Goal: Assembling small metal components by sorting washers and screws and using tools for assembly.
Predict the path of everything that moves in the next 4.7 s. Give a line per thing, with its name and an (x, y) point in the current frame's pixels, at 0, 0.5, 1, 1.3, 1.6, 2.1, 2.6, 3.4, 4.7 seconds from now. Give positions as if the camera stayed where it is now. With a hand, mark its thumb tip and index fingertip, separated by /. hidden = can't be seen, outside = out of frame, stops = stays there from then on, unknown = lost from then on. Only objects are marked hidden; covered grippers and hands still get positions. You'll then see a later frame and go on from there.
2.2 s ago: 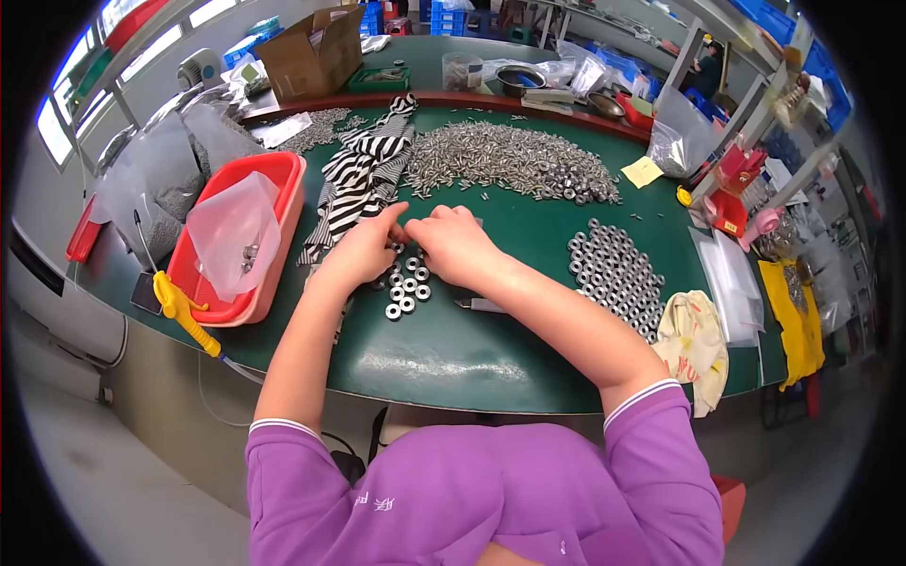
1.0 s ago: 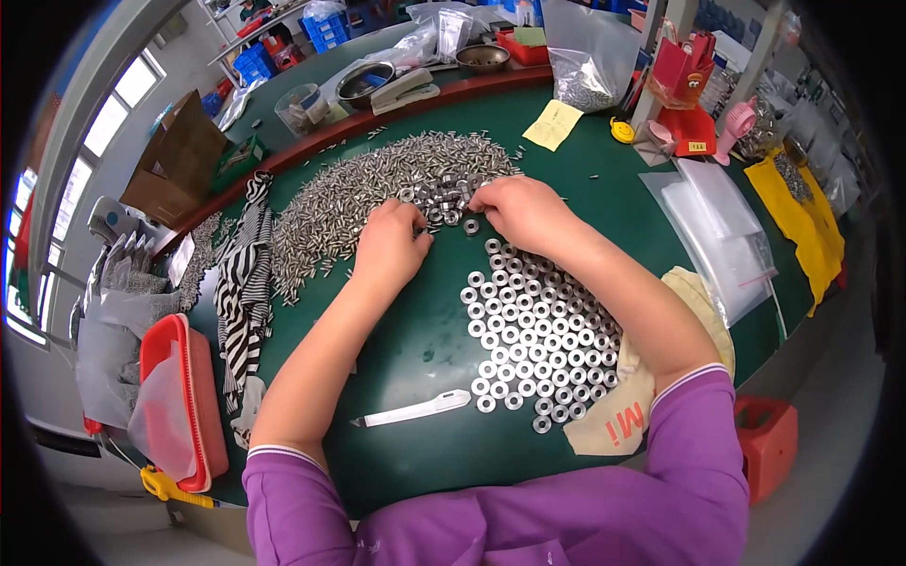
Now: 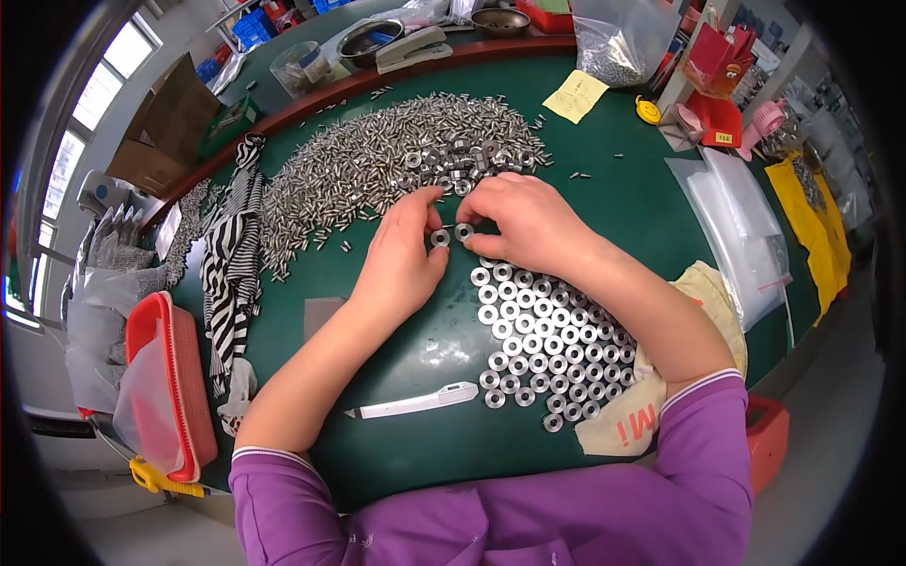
silver metal washer: (440, 238) (451, 236) (360, 268) (269, 331) (276, 351) hidden hidden hidden hidden
left hand: (436, 249)/(436, 191) (446, 254)/(446, 202) (352, 266)/(354, 253) (263, 331)/(266, 325) (269, 349)/(272, 338) (456, 211)/(456, 182) (452, 212)/(456, 194) (439, 237)/(455, 175) (470, 244)/(476, 224)
right hand: (477, 241)/(471, 220) (477, 232)/(474, 212) (459, 267)/(448, 244) (471, 255)/(462, 246) (544, 149)/(537, 133) (526, 183)/(531, 169) (525, 173)/(522, 160) (520, 183)/(510, 175) (491, 205)/(484, 186)

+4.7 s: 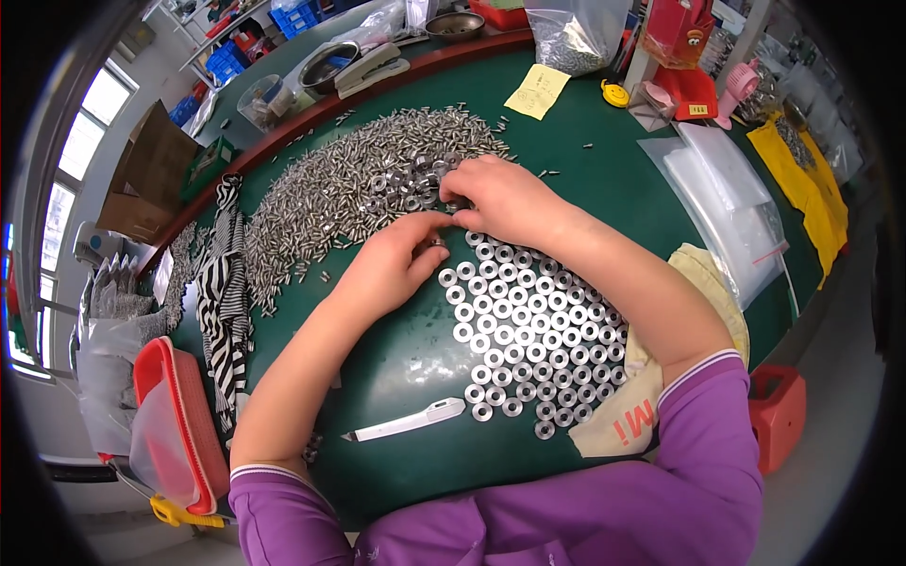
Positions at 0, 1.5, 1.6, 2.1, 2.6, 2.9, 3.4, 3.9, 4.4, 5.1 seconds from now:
silver metal washer: (436, 242) (413, 253) (408, 255) (250, 364) hidden hidden hidden hidden hidden hidden
silver metal washer: hidden hidden hidden hidden (491, 160) (497, 167) (497, 182) (493, 197) stops
left hand: (444, 258)/(448, 237) (406, 270)/(400, 196) (402, 271)/(395, 197) (250, 376)/(230, 321) (260, 412)/(274, 387) (316, 305)/(319, 278) (433, 207)/(429, 191) (427, 210)/(422, 196) (429, 230)/(427, 220) (436, 260)/(441, 238)
right hand: (462, 215)/(452, 197) (482, 219)/(452, 226) (481, 216)/(450, 223) (484, 174)/(466, 175) (518, 142)/(506, 131) (498, 176)/(495, 159) (496, 178)/(492, 172) (484, 169)/(474, 158) (492, 165)/(484, 149) (524, 180)/(505, 182)

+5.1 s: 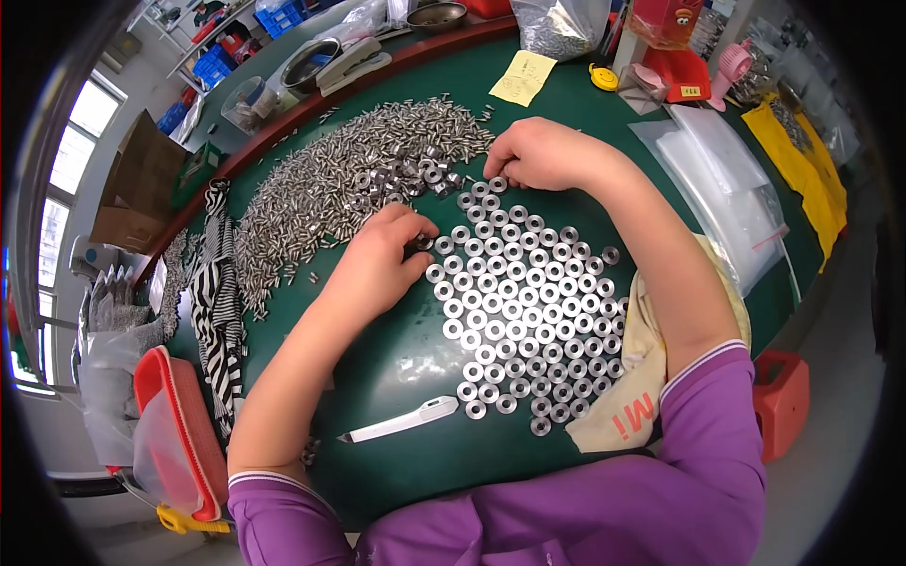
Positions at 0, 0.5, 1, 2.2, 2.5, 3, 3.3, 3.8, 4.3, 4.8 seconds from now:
silver metal washer: hidden hidden hidden (439, 218) (435, 218) (420, 215) (245, 337) (269, 406) hidden hidden
silver metal washer: hidden hidden hidden (456, 160) (461, 168) (455, 173) (425, 249) (339, 407) hidden hidden
left hand: (424, 257)/(429, 234) (417, 235)/(424, 222) (402, 209)/(413, 181) (429, 224)/(434, 203) (427, 228)/(428, 208) (411, 230)/(405, 213) (249, 353)/(237, 338) (266, 415)/(262, 401) (252, 407)/(244, 382) (416, 213)/(413, 195)
right hand: (512, 171)/(492, 173) (462, 179)/(451, 172) (462, 172)/(453, 169) (464, 160)/(463, 148) (464, 166)/(473, 165) (453, 170)/(468, 173) (414, 239)/(427, 236) (337, 400)/(345, 389) (330, 393)/(323, 383) (457, 176)/(446, 163)

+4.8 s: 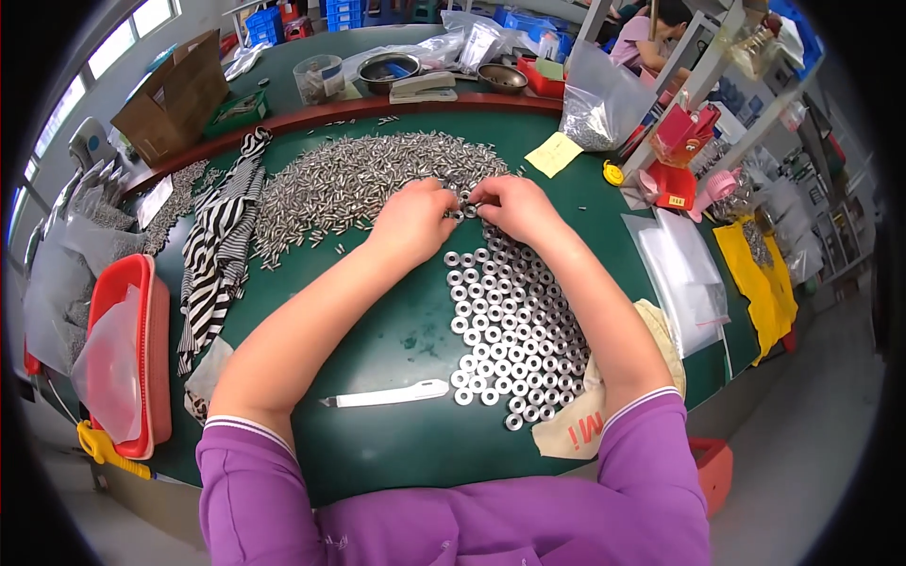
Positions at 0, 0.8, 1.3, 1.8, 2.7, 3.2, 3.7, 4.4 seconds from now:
silver metal washer: hidden hidden (423, 245) (429, 254) (432, 269) stops
silver metal washer: hidden hidden hidden hidden (396, 251) (291, 272) (260, 333) (283, 362)
left hand: (446, 227)/(447, 212) (420, 257)/(424, 244) (406, 245)/(417, 222) (427, 266)/(438, 223) (388, 267)/(397, 244) (291, 291)/(293, 226) (243, 344)/(260, 301) (387, 238)/(398, 220)
right hand: (484, 211)/(478, 198) (468, 217)/(477, 212) (461, 241)/(450, 222) (462, 241)/(453, 230) (469, 237)/(469, 226) (474, 224)/(473, 217) (494, 205)/(487, 190) (481, 232)/(477, 224)

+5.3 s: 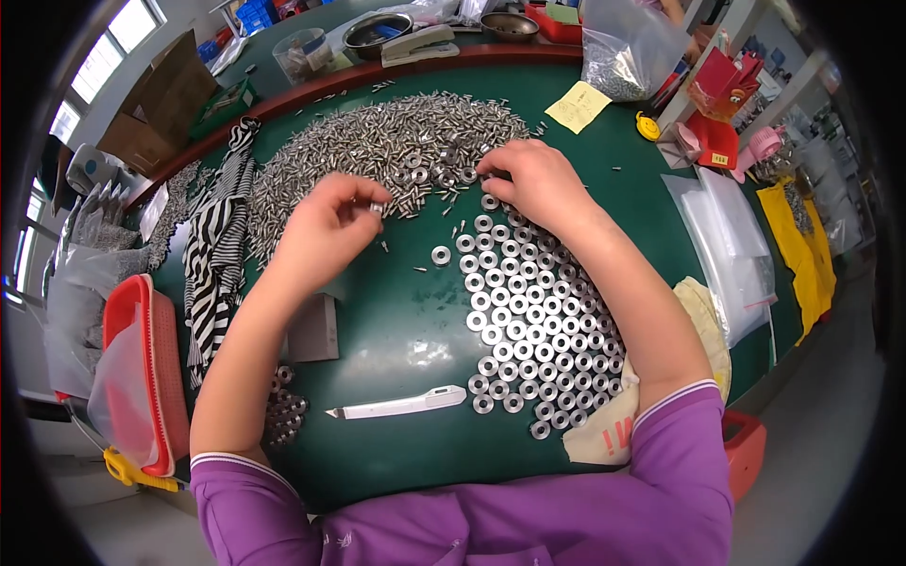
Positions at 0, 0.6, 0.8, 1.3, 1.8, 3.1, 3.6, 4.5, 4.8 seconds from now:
silver metal washer: (377, 208) (400, 221) (407, 231) (405, 227) (426, 249) hidden hidden (467, 265) (467, 265)
silver metal washer: hidden (494, 160) (495, 157) (492, 158) (490, 185) (528, 215) stops
left hand: (370, 218)/(380, 200) (400, 224)/(406, 206) (400, 230)/(413, 216) (402, 228)/(411, 212) (419, 245)/(432, 237) (458, 244)/(493, 214) (484, 271)/(496, 225) (378, 417)/(386, 391) (373, 408)/(378, 387)
right hand: (491, 185)/(488, 171) (495, 160)/(488, 149) (493, 155)/(478, 150) (496, 165)/(484, 147) (496, 188)/(487, 176) (558, 198)/(512, 196) (595, 182)/(550, 178) (567, 201)/(556, 177) (537, 161)/(531, 148)

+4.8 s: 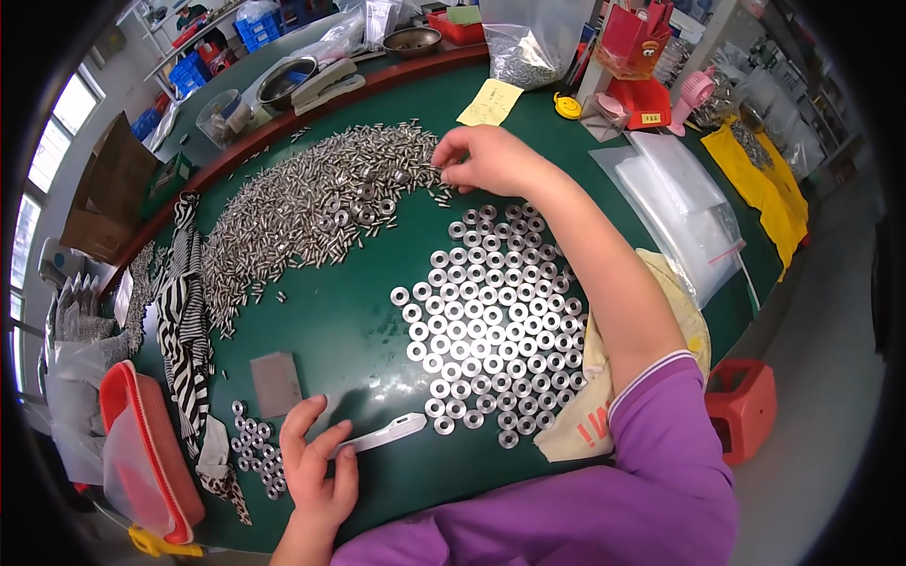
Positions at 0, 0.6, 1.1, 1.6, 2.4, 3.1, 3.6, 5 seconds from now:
silver metal washer: hidden hidden hidden hidden hidden (334, 241) (396, 267) (403, 266)
silver metal washer: hidden hidden hidden hidden (389, 208) (407, 230) (421, 247) (421, 247)
left hand: (347, 448)/(345, 429) (343, 442)/(343, 426) (345, 441)/(346, 426) (348, 442)/(349, 427) (324, 238)/(326, 221) (326, 238)/(330, 233) (390, 269)/(391, 260) (366, 258)/(361, 250)
right hand: (453, 175)/(446, 163) (445, 178)/(442, 157) (430, 225)/(424, 215) (393, 263)/(383, 258) (397, 212)/(394, 193) (426, 225)/(414, 224) (423, 193)/(401, 183) (424, 180)/(404, 170)

